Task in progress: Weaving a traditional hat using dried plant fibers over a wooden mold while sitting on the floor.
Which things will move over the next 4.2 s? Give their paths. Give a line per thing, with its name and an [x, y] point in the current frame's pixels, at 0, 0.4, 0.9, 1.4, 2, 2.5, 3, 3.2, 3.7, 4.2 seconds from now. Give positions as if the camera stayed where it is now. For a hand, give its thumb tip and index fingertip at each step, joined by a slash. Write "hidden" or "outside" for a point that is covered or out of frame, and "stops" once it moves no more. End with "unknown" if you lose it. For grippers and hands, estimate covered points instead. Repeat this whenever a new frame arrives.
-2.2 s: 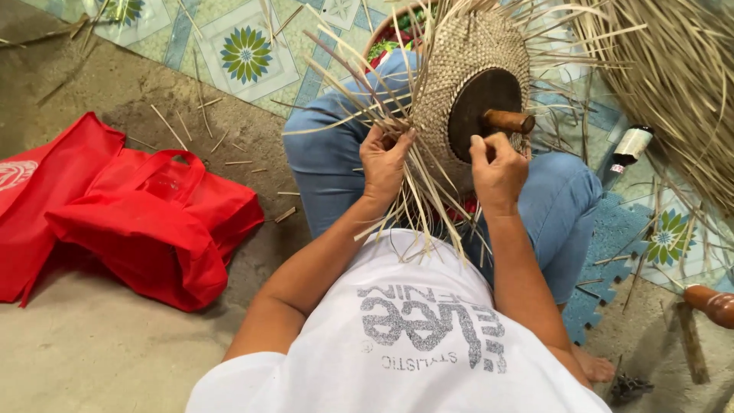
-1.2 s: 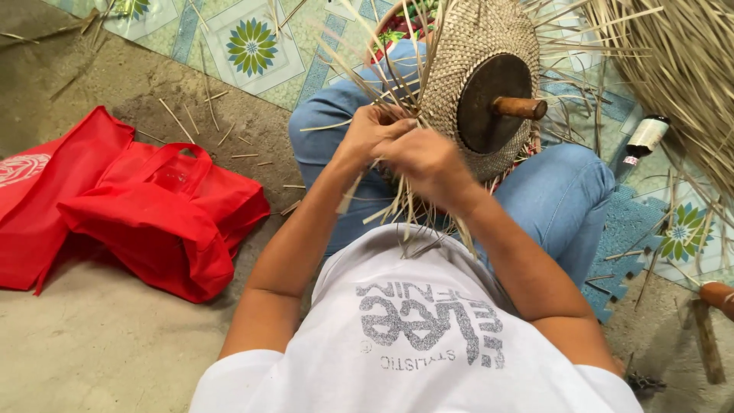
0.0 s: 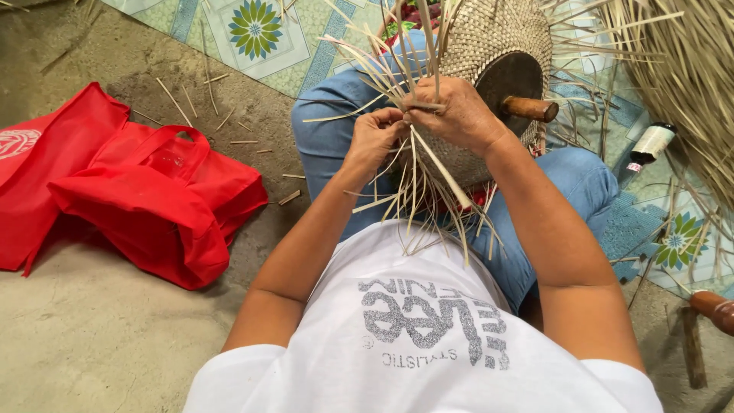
left hand: [407, 125]/[409, 122] [407, 129]/[411, 124] [410, 123]/[413, 120] [418, 118]/[420, 120] [421, 114]/[421, 118] [422, 117]/[423, 109] [431, 113]/[431, 117] [430, 113]/[430, 108] [443, 101]/[432, 109] [426, 111]/[420, 108]
right hand: [409, 117]/[406, 111] [410, 122]/[407, 119] [398, 95]/[404, 92] [420, 125]/[430, 124] [435, 127]/[426, 121] [425, 103]/[429, 97] [424, 84]/[424, 85] [422, 71]/[423, 63] [445, 141]/[439, 136] [434, 110]/[430, 97]

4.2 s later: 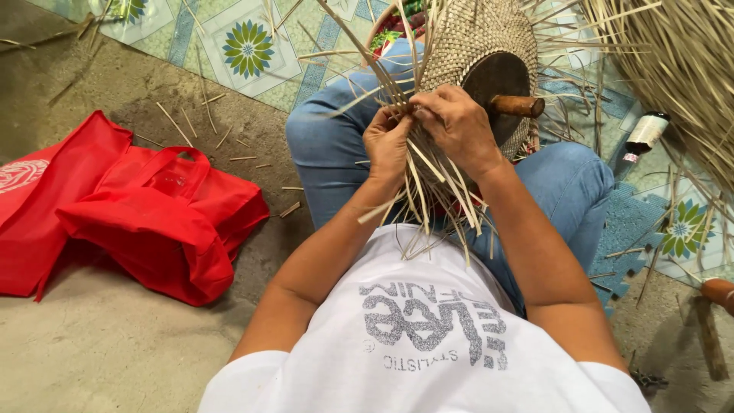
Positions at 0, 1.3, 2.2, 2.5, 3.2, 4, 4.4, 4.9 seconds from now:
left hand: [412, 112]/[406, 110] [398, 120]/[398, 120] [399, 122]/[403, 117] [401, 118]/[405, 118] [401, 116]/[402, 111] [403, 114]/[412, 116] stops
right hand: [417, 111]/[412, 98] [419, 120]/[408, 111] [400, 107]/[400, 103] [398, 107]/[406, 108] [396, 99]/[395, 91] [406, 107]/[408, 105] [407, 98]/[403, 98] [413, 109]/[409, 103]

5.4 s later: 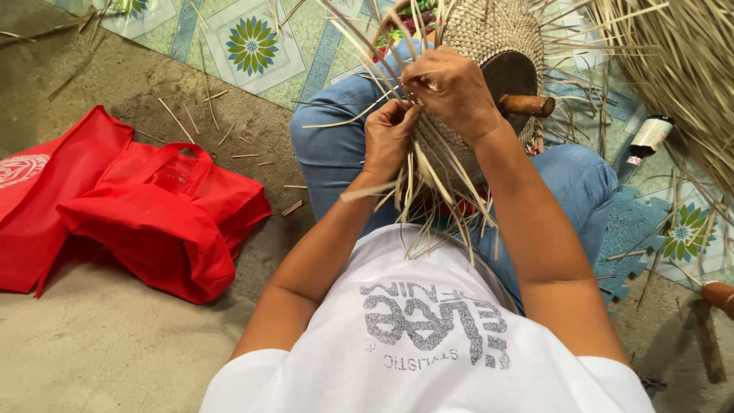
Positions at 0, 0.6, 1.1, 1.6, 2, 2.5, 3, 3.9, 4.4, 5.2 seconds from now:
left hand: [418, 111]/[418, 113] [418, 108]/[419, 112] [417, 112]/[417, 104] [422, 109]/[415, 103] [423, 106]/[411, 97] [422, 100]/[414, 103] [404, 126]/[404, 120] [405, 120]/[408, 117] [406, 117]/[410, 119] [410, 111]/[414, 114]
right hand: [410, 84]/[410, 85] [424, 98]/[422, 98] [422, 106]/[426, 99] [438, 121]/[427, 117] [425, 99]/[423, 96] [367, 163]/[367, 166] [438, 123]/[429, 112] [405, 109]/[403, 103] [420, 126]/[413, 119] [435, 123]/[418, 116]

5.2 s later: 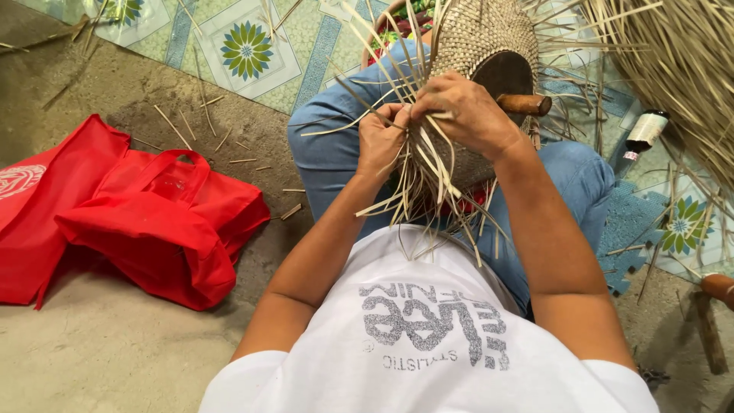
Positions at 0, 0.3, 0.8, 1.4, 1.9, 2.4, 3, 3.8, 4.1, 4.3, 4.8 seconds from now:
woven straw hat on wooden mold: [479, 85] [481, 86] [482, 89] [483, 87] [482, 88] [482, 90] [484, 88] [502, 100] [508, 105] [517, 103] [530, 102]
left hand: [408, 110]/[412, 113] [414, 113]/[417, 111] [415, 111]/[419, 113] [414, 104]/[419, 106] [418, 104]/[424, 108] [418, 106]/[418, 109] [437, 120]/[430, 119] [455, 146]/[440, 128] [453, 146]/[436, 125] [456, 148]/[442, 131] [458, 150]/[452, 139]
right hand: [433, 121]/[415, 114] [402, 90]/[402, 86] [425, 106]/[414, 99] [433, 124]/[431, 109] [431, 114]/[421, 106] [409, 72]/[409, 66] [441, 174]/[428, 156] [614, 184]/[607, 174] [645, 171]/[640, 164] [716, 147]/[717, 135] [652, 99]/[680, 88]

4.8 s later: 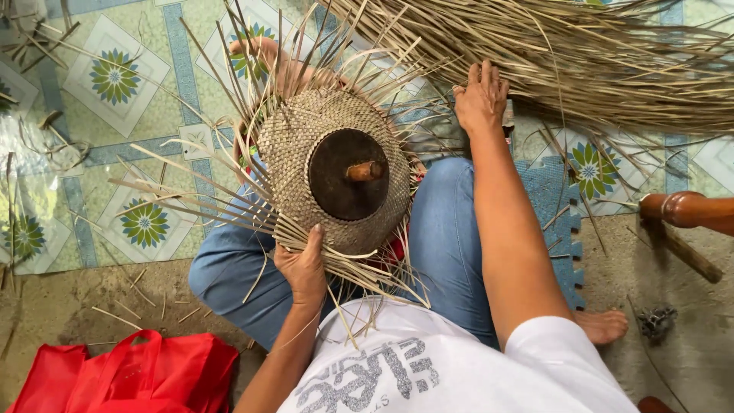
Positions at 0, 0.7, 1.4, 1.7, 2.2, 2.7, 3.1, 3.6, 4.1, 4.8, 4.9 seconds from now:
single long dried fiber strip: hidden hidden hidden hidden hidden hidden [494, 1] [485, 107] [373, 307] [285, 292] [271, 290]
left hand: [316, 229]/[306, 223] [319, 229]/[309, 223] [324, 231]/[314, 226] [323, 232]/[315, 226] [324, 232]/[314, 228] [321, 235]/[312, 229] [324, 232]/[314, 227] [276, 263]/[258, 257] [355, 293]/[345, 283] [300, 289]/[295, 277] [290, 275]/[283, 265]
right hand: [463, 83]/[480, 62] [460, 79]/[463, 76] [487, 58]/[506, 40] [484, 57]/[490, 53] [465, 55]/[479, 32] [483, 24]/[485, 5] [501, 10]/[495, 27] [567, 164]/[567, 163] [389, 325]/[390, 321] [310, 309]/[303, 314] [305, 281]/[314, 296]

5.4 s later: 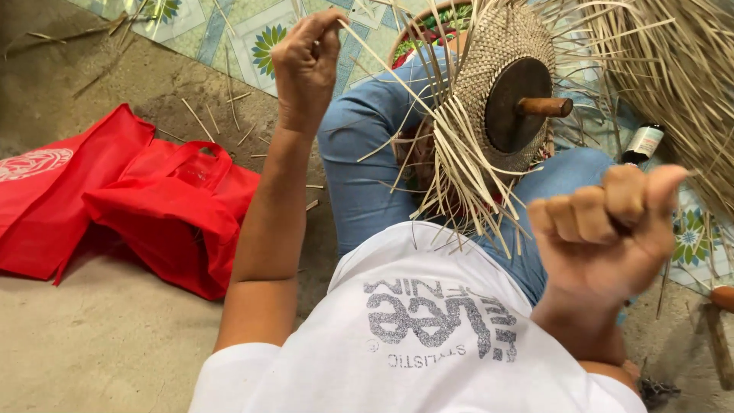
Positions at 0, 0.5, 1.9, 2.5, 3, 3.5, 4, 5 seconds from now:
single long dried fiber strip: [442, 119] [456, 52] [500, 71] [448, 79] [492, 67] [486, 52] [404, 143] [399, 134]
left hand: [340, 25]/[347, 16] [362, 33]/[372, 34] [401, 112]/[406, 108] [415, 100]/[417, 103] [355, 123]/[357, 127] [350, 109]/[353, 110] [374, 147]/[379, 123] [351, 141]/[360, 134]
right hand: [674, 175]/[634, 229] outside/[733, 56] unknown

